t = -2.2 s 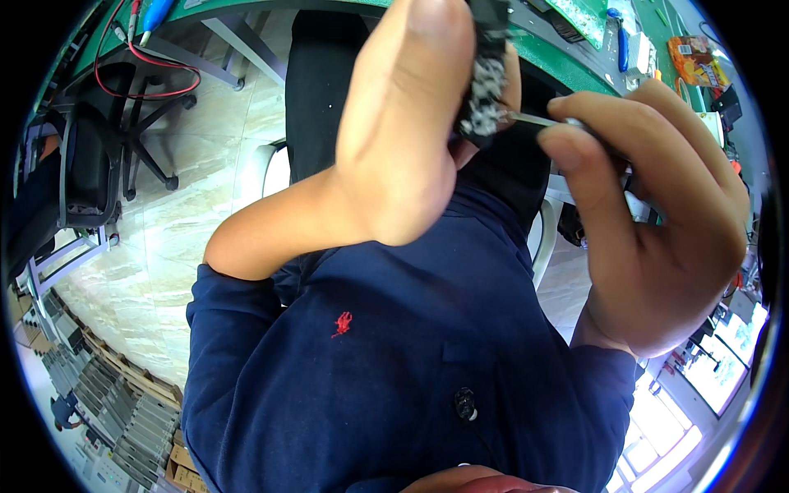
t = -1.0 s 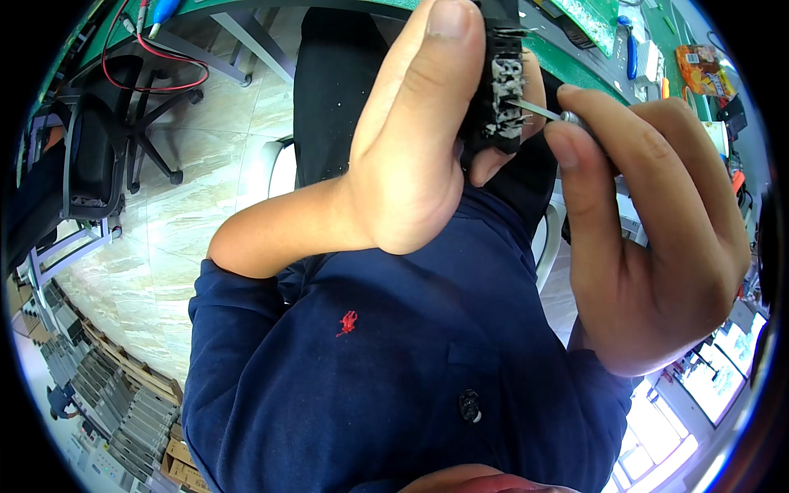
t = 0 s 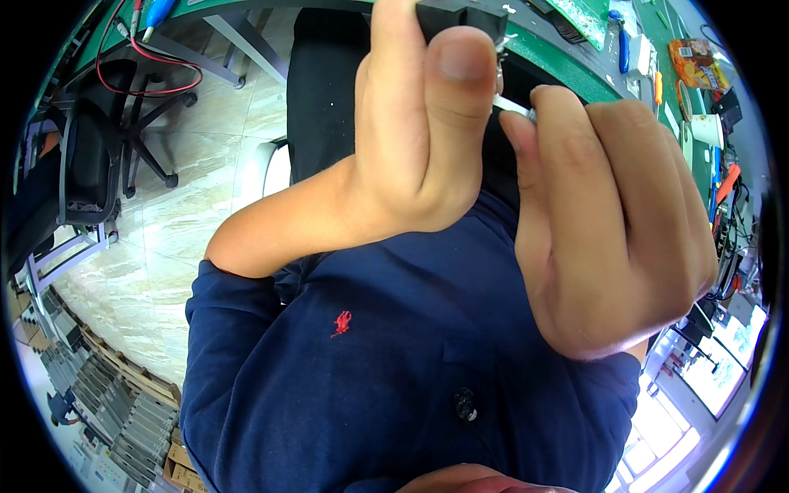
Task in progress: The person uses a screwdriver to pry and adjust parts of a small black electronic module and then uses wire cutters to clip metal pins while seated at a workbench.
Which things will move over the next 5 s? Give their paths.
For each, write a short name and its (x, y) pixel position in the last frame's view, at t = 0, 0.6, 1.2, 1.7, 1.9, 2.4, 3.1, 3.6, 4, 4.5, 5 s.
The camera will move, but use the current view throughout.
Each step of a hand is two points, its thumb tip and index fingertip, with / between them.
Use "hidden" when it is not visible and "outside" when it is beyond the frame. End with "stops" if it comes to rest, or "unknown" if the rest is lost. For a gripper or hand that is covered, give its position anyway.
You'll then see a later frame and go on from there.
small black electronic module: (491, 27) (503, 17) (516, 23) (502, 57) (512, 59) (520, 62) (465, 47) (501, 69) (487, 54) (485, 63) (516, 93)
silver craft knife: (525, 112) (524, 103) (532, 91) hidden hidden hidden hidden hidden (676, 153) stops
orange-handled double-ended screwdriver: (658, 88) (658, 88) (658, 88) (658, 88) (658, 88) (658, 88) (658, 88) (720, 103) (732, 106) (743, 155) (721, 185)
left hand: outside/(464, 45) outside/(484, 45) outside/(473, 42) outside/(477, 31) outside/(486, 33) outside/(491, 33) outside/(496, 37) outside/(507, 53) outside/(519, 37) outside/(507, 53) outside/(532, 80)
right hand: (529, 124)/(550, 102) (527, 113)/(560, 93) (530, 100)/(560, 79) (513, 65)/(530, 59) (520, 76)/(538, 66) (549, 78)/(562, 68) (696, 112)/(697, 109) (651, 79)/(658, 82) (720, 121)/(721, 96) (701, 130)/(705, 120) (714, 189)/(717, 171)

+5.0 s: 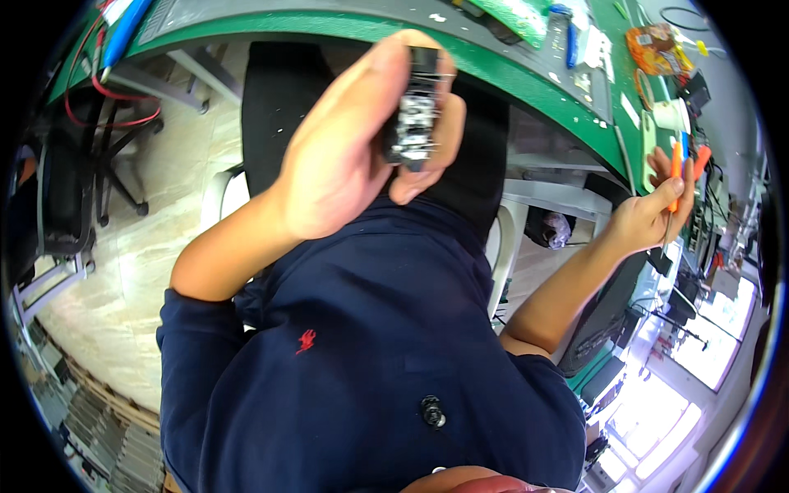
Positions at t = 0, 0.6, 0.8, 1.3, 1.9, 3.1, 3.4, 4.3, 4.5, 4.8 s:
small black electronic module: (417, 108) (396, 95) (398, 93) (411, 96) (404, 95) (388, 99) (401, 109) (308, 7) (332, 21) (358, 28)
silver craft knife: (624, 158) (636, 111) (638, 86) hidden hidden hidden hidden hidden hidden hidden
orange-handled double-ended screwdriver: (676, 173) (676, 128) (688, 100) (595, 263) (532, 260) (419, 275) (440, 285) (680, 122) (619, 56) hidden
left hand: (372, 17)/(440, 91) (341, 12)/(410, 79) outside/(422, 72) (344, 4)/(441, 71) (346, 16)/(440, 86) (346, 52)/(428, 76) (332, 69)/(421, 63) outside outside outside
right hand: (679, 176)/(683, 157) (648, 102)/(653, 102) (693, 116)/(685, 93) (642, 315)/(623, 213) (539, 300)/(567, 211) (484, 332)/(500, 220) (565, 311)/(546, 202) (669, 104)/(680, 87) (628, 72)/(630, 49) (558, 18)/outside

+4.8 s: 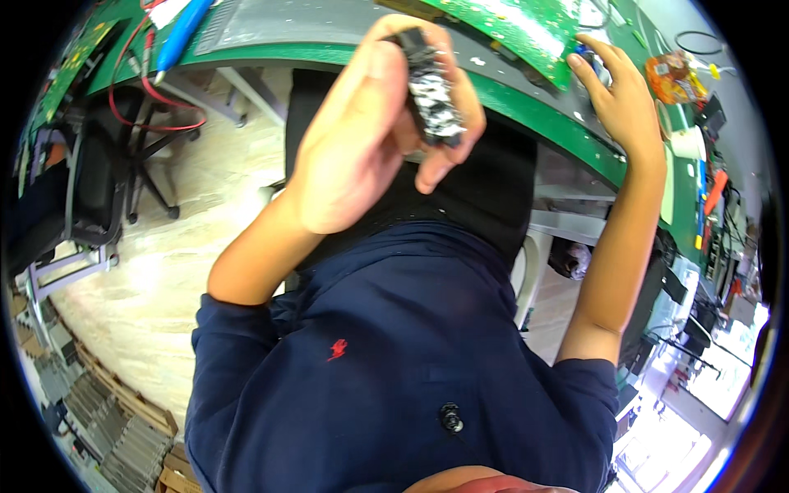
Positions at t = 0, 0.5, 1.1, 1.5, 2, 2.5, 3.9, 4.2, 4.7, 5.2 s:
small black electronic module: (429, 89) (420, 112) (423, 119) (438, 123) (443, 132) (434, 95) (407, 88) (406, 92) (403, 110) (386, 87)
orange-handled double-ended screwdriver: hidden hidden hidden hidden hidden (644, 84) (605, 179) (596, 177) (585, 182) (553, 168)
blue-handled wire cutters: (593, 62) (588, 78) stops
left hand: (343, 34)/(454, 57) (299, 33)/(472, 51) (294, 60)/(477, 61) (334, 42)/(484, 70) (370, 81)/(462, 100) (327, 51)/(475, 44) (406, 137)/(422, 28) (414, 143)/(418, 27) (433, 161)/(406, 41) (349, 124)/(399, 44)
right hand: (580, 58)/(586, 39) (578, 86)/(582, 67) (578, 84)/(586, 66) (636, 117)/(637, 107) (627, 99)/(629, 94) (641, 82)/(639, 85) (659, 233)/(656, 179) (653, 229)/(652, 173) (636, 242)/(631, 181) (575, 201)/(598, 156)

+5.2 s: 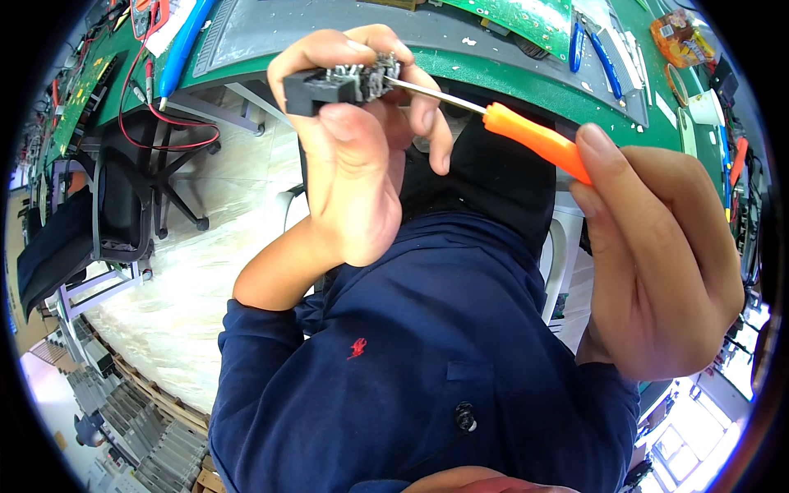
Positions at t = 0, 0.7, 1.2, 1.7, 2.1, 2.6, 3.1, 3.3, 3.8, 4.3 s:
small black electronic module: (343, 85) (348, 50) (291, 47) (293, 64) (282, 86) (288, 95) (304, 91) (307, 86) (322, 99) (322, 96)
orange-handled double-ended screwdriver: (542, 141) (554, 110) (601, 65) (575, 230) (551, 270) (528, 281) (580, 249) (560, 260) (544, 272) (533, 240)
left hand: (306, 129)/(354, 39) (280, 71)/(331, 2) (208, 57)/outside (209, 87)/outside (207, 133)/(282, 11) (213, 151)/(283, 14) (226, 138)/(307, 7) (237, 130)/(316, 8) (284, 138)/(349, 43) (288, 149)/(344, 45)
right hand: (575, 176)/(586, 118) (618, 155)/(616, 85) (632, 142)/(618, 79) (577, 331)/(610, 251) (576, 386)/(610, 306) (540, 403)/(572, 327) (598, 374)/(627, 270) (568, 374)/(608, 298) (555, 369)/(576, 300) (569, 328)/(572, 251)

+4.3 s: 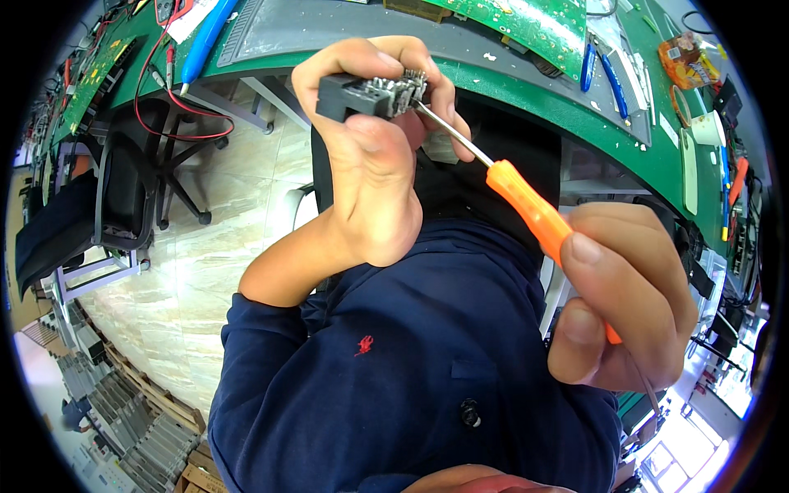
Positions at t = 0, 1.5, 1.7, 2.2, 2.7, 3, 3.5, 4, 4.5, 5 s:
small black electronic module: (372, 95) (337, 90) (339, 99) (349, 115) (316, 121) (302, 117) (310, 104) (322, 92) (291, 54) (313, 74)
orange-handled double-ended screwdriver: (551, 234) (499, 243) (501, 246) (509, 218) (480, 220) (463, 224) (467, 221) (463, 213) (514, 213) (503, 237)
left hand: (342, 138)/(390, 51) (229, 139)/(326, 13) (254, 163)/(338, 45) (302, 178)/(354, 63) (277, 195)/(323, 84) (241, 184)/(308, 83) (222, 154)/(307, 69) (211, 134)/(290, 61) (190, 86)/(279, 21) (211, 115)/(328, 52)
right hand: (581, 312)/(583, 243) (487, 371)/(517, 276) (502, 367)/(525, 282) (553, 301)/(544, 221) (526, 278)/(489, 213) (505, 297)/(475, 223) (515, 286)/(481, 216) (507, 280)/(478, 206) (567, 317)/(549, 204) (550, 332)/(532, 227)

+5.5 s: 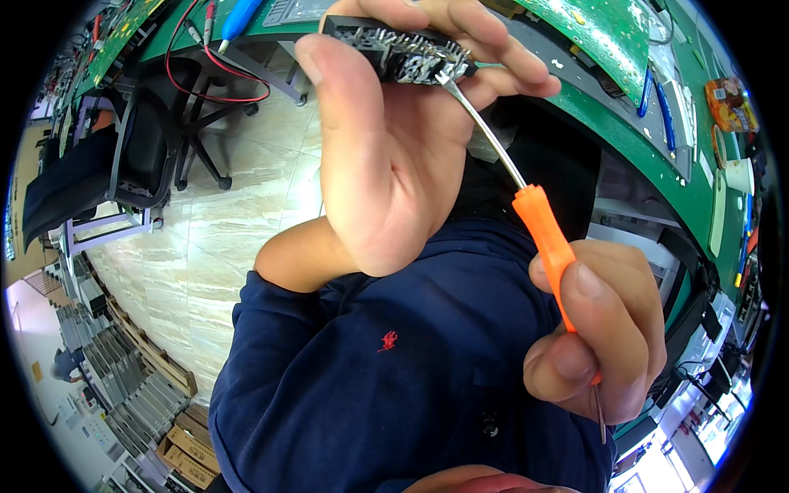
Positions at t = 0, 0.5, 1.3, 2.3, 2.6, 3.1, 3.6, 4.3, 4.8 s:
small black electronic module: (401, 54) (427, 71) (387, 59) (366, 59) (371, 63) (376, 58) (331, 29) (450, 74) (454, 86)
orange-handled double-ended screwdriver: (555, 263) (569, 260) (463, 237) (453, 227) (463, 229) (471, 241) (733, 169) hidden hidden
left hand: (281, 87)/(446, 37) (288, 121)/(464, 53) (264, 17)/outside (310, 11)/outside (315, 14)/outside (317, 14)/(414, 9) (263, 18)/outside outside/(551, 29) (380, 3)/(554, 41)
right hand: (561, 358)/(590, 247) (582, 343)/(596, 258) (453, 305)/(480, 230) (452, 311)/(461, 203) (481, 316)/(479, 211) (480, 297)/(490, 204) (737, 178)/(744, 160) (652, 92)/(668, 85) (641, 106)/(660, 81)

